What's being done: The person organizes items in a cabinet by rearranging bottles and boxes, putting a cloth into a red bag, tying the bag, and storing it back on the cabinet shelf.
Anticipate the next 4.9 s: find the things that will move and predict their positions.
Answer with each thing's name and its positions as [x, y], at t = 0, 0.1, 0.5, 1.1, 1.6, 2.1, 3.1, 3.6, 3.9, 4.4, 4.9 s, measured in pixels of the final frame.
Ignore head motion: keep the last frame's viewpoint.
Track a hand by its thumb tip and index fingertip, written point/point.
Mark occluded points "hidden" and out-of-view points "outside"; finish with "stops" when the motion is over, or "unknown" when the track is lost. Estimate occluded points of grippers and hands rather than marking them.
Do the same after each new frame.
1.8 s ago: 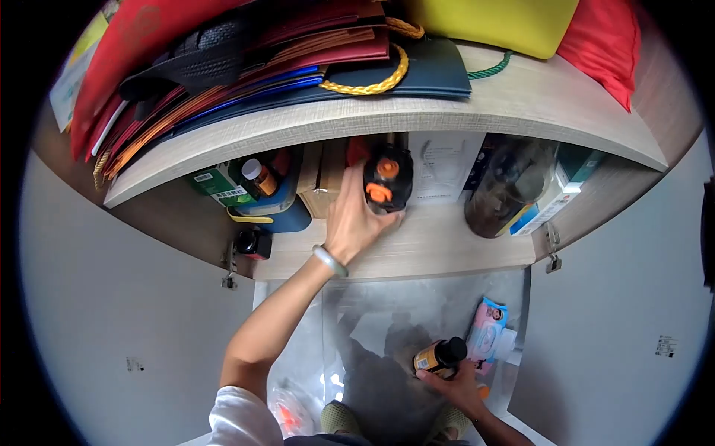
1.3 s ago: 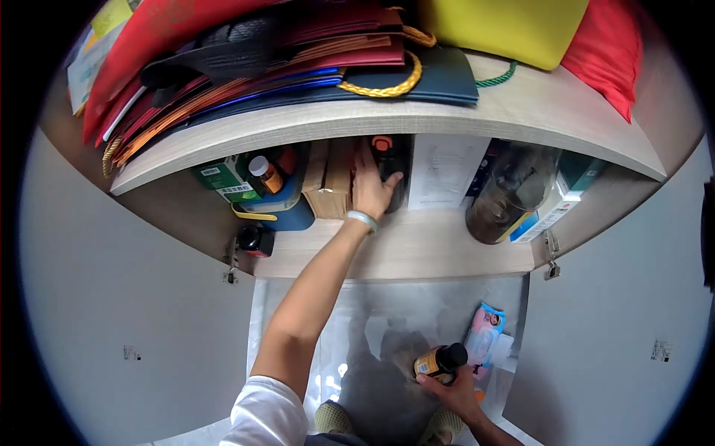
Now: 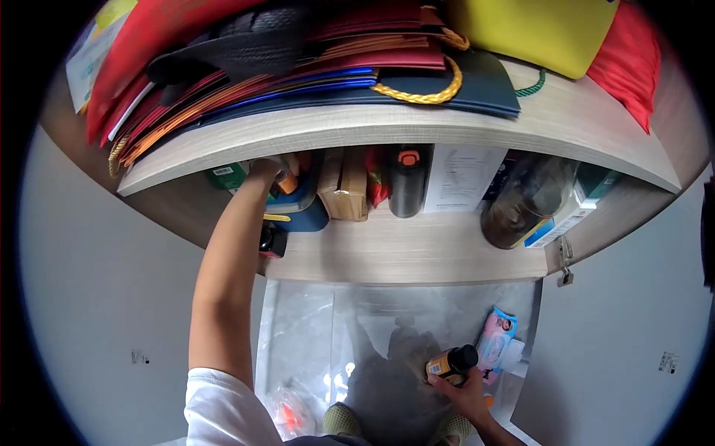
black-capped bottle with orange label: [451, 363] [447, 363] [448, 362] [446, 364] [446, 364] [447, 366] [445, 367] [441, 353] [450, 317] [436, 335] [430, 349]
amber bottle with white cap: [286, 180] [286, 180] hidden hidden hidden hidden [294, 177] [347, 230] [381, 263] [432, 312] [432, 312]
red-labelled square jar with black lid: hidden hidden [296, 185] [302, 169] hidden hidden hidden hidden hidden hidden [305, 269]
left hand: [308, 155]/[302, 133] [307, 155]/[301, 134] [292, 194]/[291, 159] [295, 186]/[300, 141] [311, 153]/[309, 120] [324, 146]/[316, 125] [304, 184]/[280, 170] [421, 347]/[431, 320] [402, 241]/[407, 228] [303, 152]/[298, 136] [335, 281]/[263, 255]
right hand: [430, 380]/[442, 360] [427, 381]/[439, 362] [428, 379]/[439, 361] [425, 381]/[437, 363] [426, 379]/[437, 362] [426, 382]/[437, 365] [425, 382]/[434, 369] [423, 373]/[446, 315] [430, 335]/[443, 318] [418, 349]/[432, 330] [414, 364]/[425, 346]

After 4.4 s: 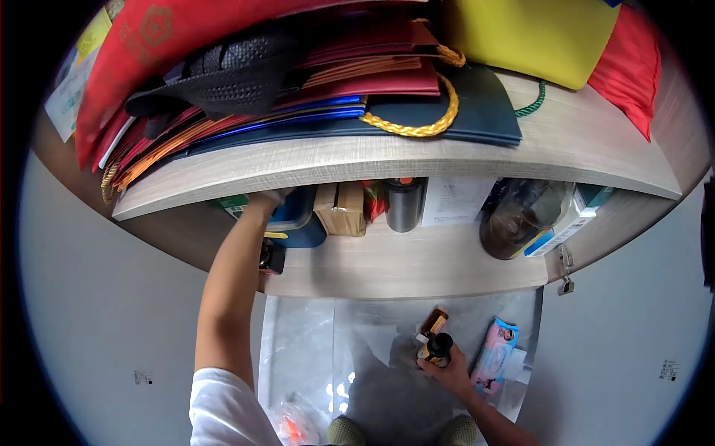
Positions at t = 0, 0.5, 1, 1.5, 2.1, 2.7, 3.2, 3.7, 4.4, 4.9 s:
black-capped bottle with orange label: [437, 349] [433, 361] [410, 381] [406, 389] [402, 389] [412, 384] [426, 379] [430, 380] [411, 354] [281, 150]
amber bottle with white cap: [432, 323] [432, 323] [432, 323] [432, 323] [432, 323] [432, 323] [367, 272] [327, 214] [288, 155] [288, 155]
red-labelled square jar with black lid: hidden [314, 283] [328, 326] [323, 285] [304, 276] [289, 256] stops
grey cleaning cloth: hidden hidden hidden hidden hidden hidden hidden hidden [409, 387] [502, 398]
left hand: [299, 168]/[293, 152] [334, 304]/[260, 283] [354, 359]/[267, 317] [330, 305]/[306, 277] [312, 294]/[293, 270] [422, 336]/[410, 313] [364, 289]/[351, 262] [304, 164]/[301, 143] [407, 359]/[413, 330] [297, 180]/[294, 157]
right hand: [419, 363]/[433, 344] [416, 378]/[426, 360] [398, 399]/[412, 378] [395, 410]/[410, 386] [389, 408]/[403, 387] [396, 401]/[408, 383] [409, 395]/[421, 379] [412, 395]/[425, 381] [404, 400]/[420, 366] [509, 405]/[517, 380]

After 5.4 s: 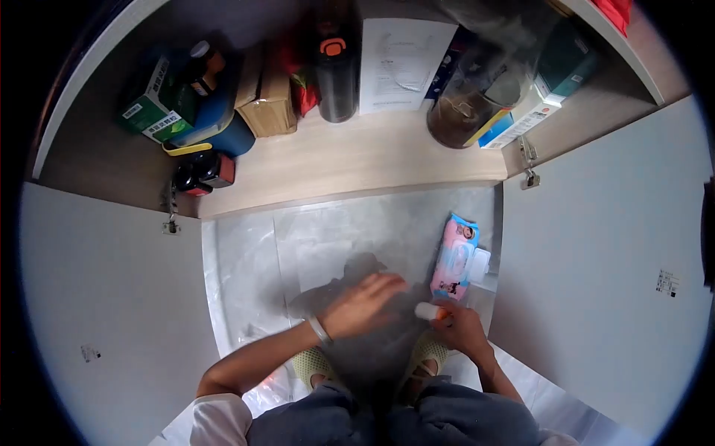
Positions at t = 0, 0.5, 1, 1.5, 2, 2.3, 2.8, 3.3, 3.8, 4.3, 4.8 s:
small white bottle with orange cap: [431, 312] [393, 291] [402, 308] [401, 294] [192, 97] [189, 94] [185, 105] stops
grey cleaning cloth: [449, 316] [428, 287] [392, 280] [403, 328] [380, 285] [366, 203] [250, 226] [353, 294] [324, 301] [342, 294] [521, 137]
clear plastic bag with orange-red contents: [268, 380] [268, 380] [268, 380] [268, 380] [268, 380] [268, 380] [268, 380] [268, 380] [270, 352] [267, 335] [209, 429]
left hand: [390, 310]/[406, 280] [398, 312]/[391, 276] [412, 332]/[402, 291] [407, 313]/[401, 274] [202, 102]/[182, 94] [200, 112]/[184, 101] [286, 312]/[288, 299] [280, 380]/[237, 353] [290, 352]/[287, 324] [266, 344]/[259, 321] [249, 317]/[233, 264]
right hand: [435, 324]/[438, 301] [431, 290]/[424, 275] [424, 262]/[407, 262] [395, 293]/[380, 284] [409, 277]/[392, 271] [370, 212]/[374, 194] [277, 231]/[255, 226] [360, 283]/[343, 279] [306, 340]/[301, 320] [359, 324]/[337, 306] [532, 181]/[554, 122]

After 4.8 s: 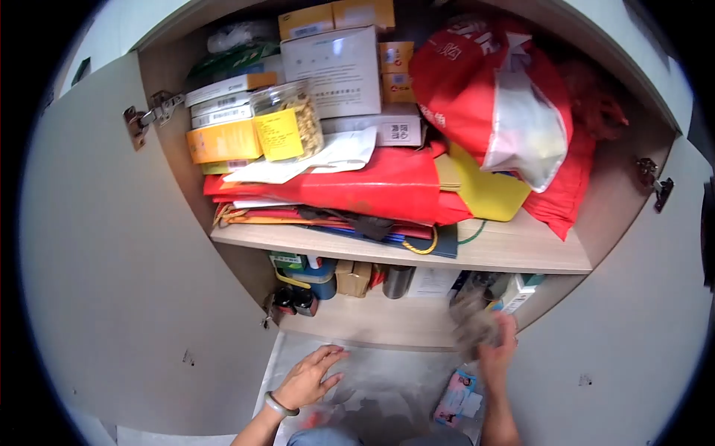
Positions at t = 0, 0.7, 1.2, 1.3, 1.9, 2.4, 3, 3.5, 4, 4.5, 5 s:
grey cleaning cloth: [475, 323] [502, 290] [532, 283] [513, 304] [425, 311] [450, 314] [420, 332] [400, 343] [388, 343] [387, 342] [481, 314]
clear jar with yellow label: [287, 123] [325, 110] [378, 163] [428, 291] [410, 342] [399, 347] [379, 361] [278, 300] [293, 117] stops
left hand: [343, 381]/[347, 356] [325, 141]/[286, 96] [384, 218]/[324, 126] [421, 313]/[380, 231] [420, 353]/[392, 315] [415, 359]/[370, 317] [409, 366]/[372, 336] [345, 302]/[304, 268] [320, 167]/[273, 136] [327, 199]/[323, 180] unknown
right hand: [478, 340]/[491, 315] [517, 293]/[519, 276] [520, 300]/[551, 271] [491, 327]/[527, 278] [438, 330]/[448, 294] [456, 314]/[441, 297] [386, 340]/[363, 335] [430, 331]/[398, 315] [409, 321]/[382, 311] [411, 322]/[387, 313] [485, 322]/[478, 302]

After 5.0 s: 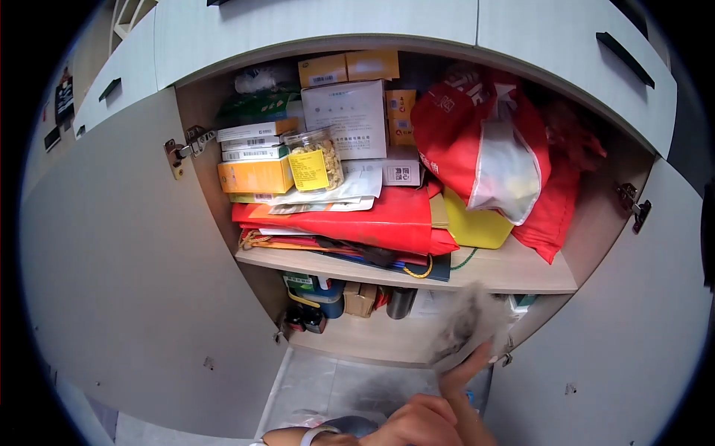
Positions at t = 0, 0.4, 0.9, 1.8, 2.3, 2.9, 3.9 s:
grey cleaning cloth: [469, 328] [501, 216] [515, 198] [436, 357] [380, 394] [384, 402] [390, 409]
thin red plastic bag with contents: [573, 134] [573, 134] [573, 134] [573, 134] [572, 140] [595, 255] [413, 377]
red fabric bag with white side panel: [481, 143] [482, 134] [487, 127] [482, 151] stops
left hand: outside outside [439, 427]/[458, 424] [409, 373]/[427, 336] [367, 385]/[366, 373] [373, 399]/[370, 382] [404, 374]/[402, 364]
right hand: [472, 335]/[468, 318] [516, 193]/[510, 182] [522, 175]/[512, 168] [459, 339]/[472, 348] [571, 150]/[580, 130] [611, 290]/[620, 280] [446, 369]/[451, 352]

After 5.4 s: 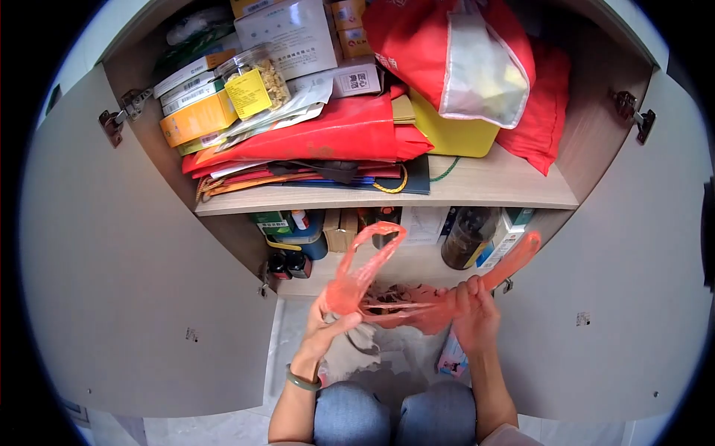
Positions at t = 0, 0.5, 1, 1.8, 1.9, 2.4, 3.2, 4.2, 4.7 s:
grey cleaning cloth: [352, 351] [361, 348] [368, 353] [382, 356] [379, 352] [344, 321] [395, 345] [393, 359] [379, 333]
thin red plastic bag with contents: [408, 306] [410, 336] [412, 332] [409, 312] [402, 312] [364, 335] [418, 363] [423, 342] [409, 328]
left hand: [355, 313]/[354, 286] [364, 310]/[369, 294] [386, 321]/[395, 302] [382, 306]/[389, 307] [379, 308]/[383, 306] [332, 280]/[331, 281] [406, 356]/[418, 319] [406, 319]/[412, 321] [395, 294]/[387, 288]
right hand: [483, 283]/[474, 288] [451, 284]/[441, 288] [421, 297]/[403, 302] [400, 328]/[408, 284] [398, 323]/[407, 284] [399, 366]/[391, 367] [407, 344]/[403, 341] [411, 322]/[420, 310] [427, 318]/[432, 307]

